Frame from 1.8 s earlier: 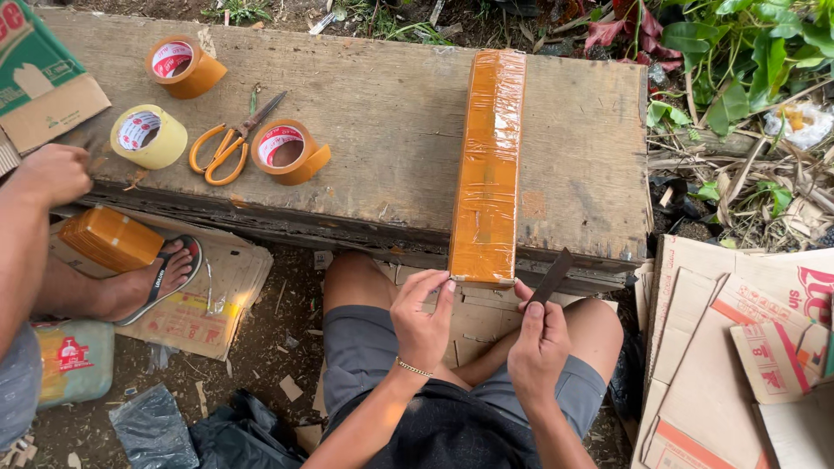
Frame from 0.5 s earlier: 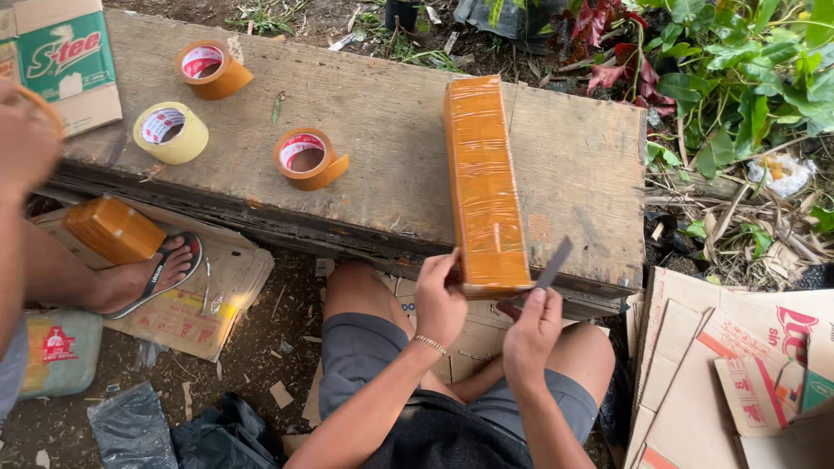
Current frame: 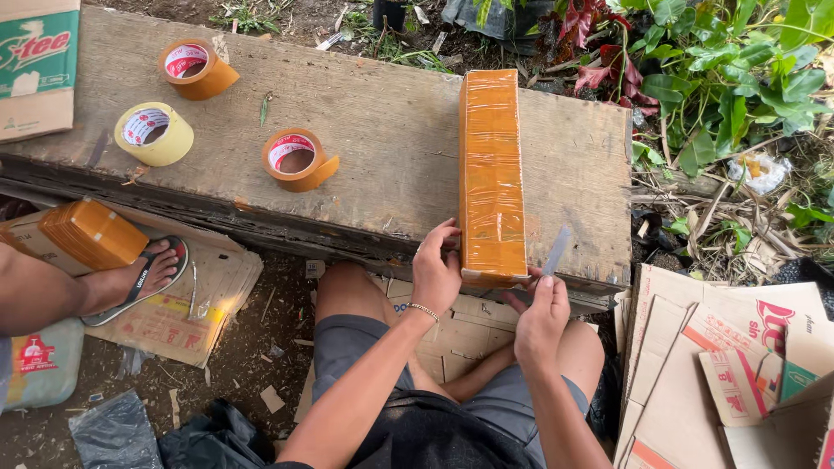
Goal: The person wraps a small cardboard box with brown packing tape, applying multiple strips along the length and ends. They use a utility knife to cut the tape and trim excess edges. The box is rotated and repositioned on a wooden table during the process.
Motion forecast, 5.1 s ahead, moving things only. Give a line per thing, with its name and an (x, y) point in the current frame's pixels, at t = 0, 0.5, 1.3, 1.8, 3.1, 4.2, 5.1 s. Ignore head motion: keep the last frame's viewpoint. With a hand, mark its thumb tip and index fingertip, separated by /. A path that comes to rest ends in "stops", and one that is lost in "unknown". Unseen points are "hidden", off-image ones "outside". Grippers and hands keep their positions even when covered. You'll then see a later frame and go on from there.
flat utility knife blade: (555, 254) (545, 263) (549, 278) (472, 256) (465, 267) (453, 250) (450, 289)
left hand: (448, 256)/(454, 231) (462, 280)/(457, 259) (453, 282)/(447, 256) (458, 277)/(457, 270) (453, 270)/(453, 266) (443, 272)/(446, 268) (441, 270)/(440, 267)
right hand: (548, 283)/(530, 282) (536, 288)/(521, 288) (530, 302)/(521, 300) (476, 284)/(471, 294) (468, 292)/(467, 307) (455, 278)/(457, 286) (452, 307)/(461, 311)

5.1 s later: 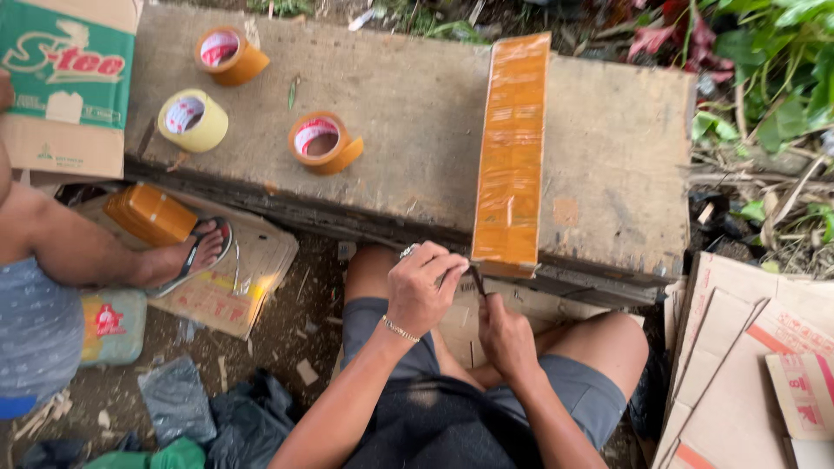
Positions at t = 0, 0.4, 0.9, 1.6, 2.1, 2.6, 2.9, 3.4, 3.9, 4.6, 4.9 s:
long box wrapped in brown tape: (512, 154) (512, 154) (512, 154) (512, 154) (512, 154) (493, 157) (487, 155) (484, 153) (471, 142) (472, 147) (474, 150)
flat utility knife blade: (478, 281) (484, 279) (468, 247) (505, 325) (571, 242) (513, 235) (577, 218) (485, 248) (456, 228) (458, 237) (465, 261)
left hand: (464, 264)/(462, 261) (458, 267)/(456, 261) (456, 259)/(451, 258) (438, 282)/(430, 246) (507, 288)/(480, 247) (470, 271)/(473, 259) (499, 273)/(493, 247) (470, 268)/(468, 253) (455, 262)/(450, 256) (451, 263)/(447, 260) (448, 264)/(448, 261)
right hand: (480, 300)/(490, 305) (489, 302)/(495, 311) (466, 266)/(475, 285) (500, 340)/(505, 344) (552, 271)/(548, 249) (513, 257)/(500, 251) (565, 250)/(545, 257) (504, 272)/(500, 284) (474, 246)/(476, 265) (476, 261)/(479, 279) (477, 280)/(479, 297)

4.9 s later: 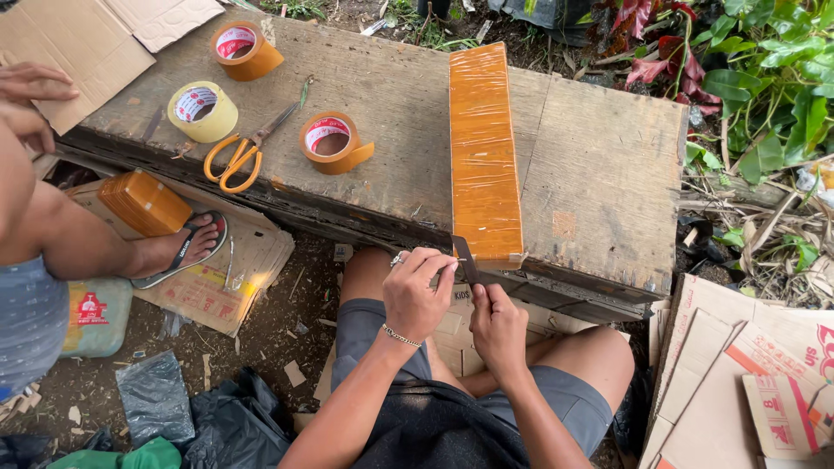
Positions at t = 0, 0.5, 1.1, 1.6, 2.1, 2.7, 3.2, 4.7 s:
long box wrapped in brown tape: (485, 154) (480, 149) (485, 150) (485, 157) (533, 171) (526, 171) (534, 170) (533, 172)
flat utility knife blade: (467, 262) (453, 264) (544, 295) (532, 230) (585, 264) (564, 249) (537, 263) (506, 251)
left hand: (452, 262)/(452, 259) (442, 261)/(441, 258) (451, 271)/(445, 233) (455, 260)/(454, 226) (486, 276)/(497, 225) (465, 260)/(480, 235) (500, 283)/(495, 252) (481, 268)/(480, 264)
right hand: (478, 281)/(478, 298) (459, 286)/(465, 296) (536, 316)/(524, 318) (531, 260)/(512, 260) (567, 295)/(549, 295) (548, 283)/(528, 281) (537, 297)/(529, 303) (499, 285)/(486, 303)

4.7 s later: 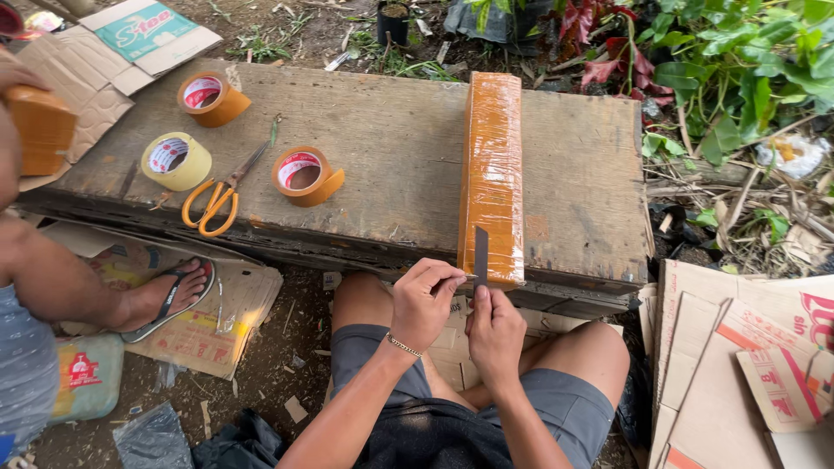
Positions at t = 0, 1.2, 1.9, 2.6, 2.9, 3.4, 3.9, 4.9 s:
flat utility knife blade: (481, 257) (472, 258) (466, 258) (517, 320) (574, 287) (569, 214) (570, 224) (570, 224)
left hand: (459, 276)/(457, 272) (464, 280)/(467, 269) (451, 275)/(452, 270) (458, 284)/(452, 265) (458, 278)/(454, 275) (458, 279)/(455, 270) (457, 265)/(451, 245) (465, 306)/(423, 245)
right hand: (480, 290)/(470, 309) (470, 294)/(477, 308) (460, 292)/(472, 310) (511, 343)/(510, 357) (555, 312)/(544, 319) (571, 233)/(581, 249) (523, 298)/(529, 284) (521, 226)/(552, 204)

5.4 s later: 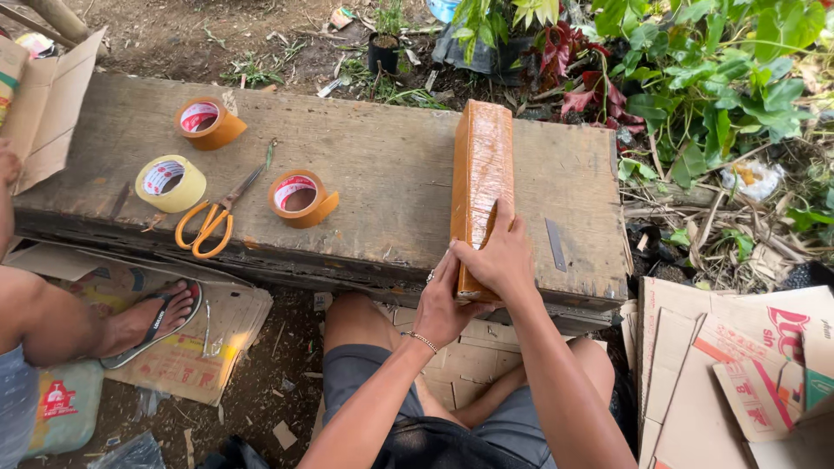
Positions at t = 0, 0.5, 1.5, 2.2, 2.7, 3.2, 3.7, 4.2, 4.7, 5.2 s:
long box wrapped in brown tape: (483, 199) (496, 260) (474, 363) (506, 252) (492, 232) (504, 274) (463, 307) (472, 322) (509, 334) (476, 374)
left hand: (492, 303)/(458, 239) (424, 290)/(449, 284) (391, 347)/(385, 338) (453, 293)/(460, 266) (463, 330)/(456, 279) (439, 358)/(469, 340) (457, 352)/(459, 323) (474, 328)/(466, 277) (507, 393)/(476, 293) (472, 414)/(449, 330)
right hand: (457, 242)/(511, 193) (516, 308)/(511, 277) (590, 395)/(526, 336) (514, 297)/(515, 270) (509, 323)/(520, 288) (505, 346)/(524, 312) (477, 393)/(504, 325) (485, 419)/(507, 340) (529, 408)/(540, 323) (475, 422)/(511, 321)

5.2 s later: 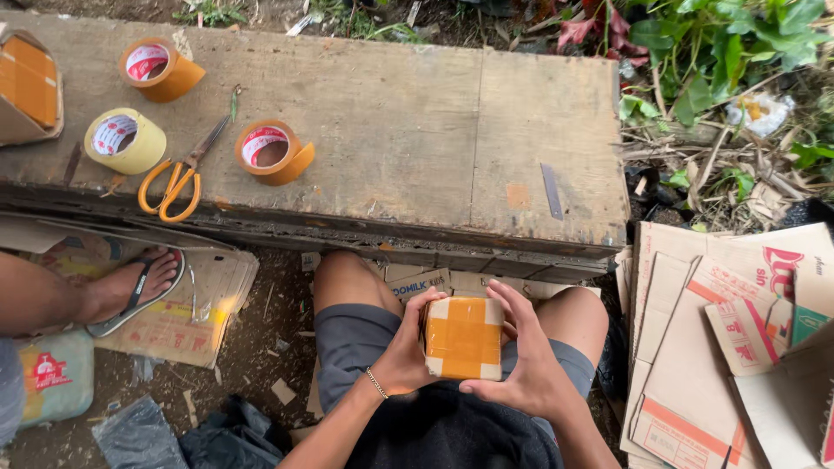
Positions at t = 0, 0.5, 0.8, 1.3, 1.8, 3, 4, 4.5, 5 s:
long box wrapped in brown tape: (464, 339) (453, 340) (450, 329) (460, 327) (452, 326) (397, 324) (353, 309) (490, 181) (484, 152)
left hand: (462, 376)/(436, 294) (448, 378)/(432, 293) (433, 406)/(428, 286) (452, 373)/(459, 293) (454, 376)/(447, 288) (351, 322)/(354, 290) (225, 294)/(271, 260) (454, 257)/(440, 218) (475, 258)/(443, 200)
right hand: (464, 388)/(499, 284) (456, 386)/(485, 301) (454, 382)/(482, 299) (467, 384)/(481, 294) (470, 373)/(476, 290) (460, 336)/(460, 300) (453, 355)/(448, 315) (497, 293)/(487, 281) (485, 278)/(497, 259)

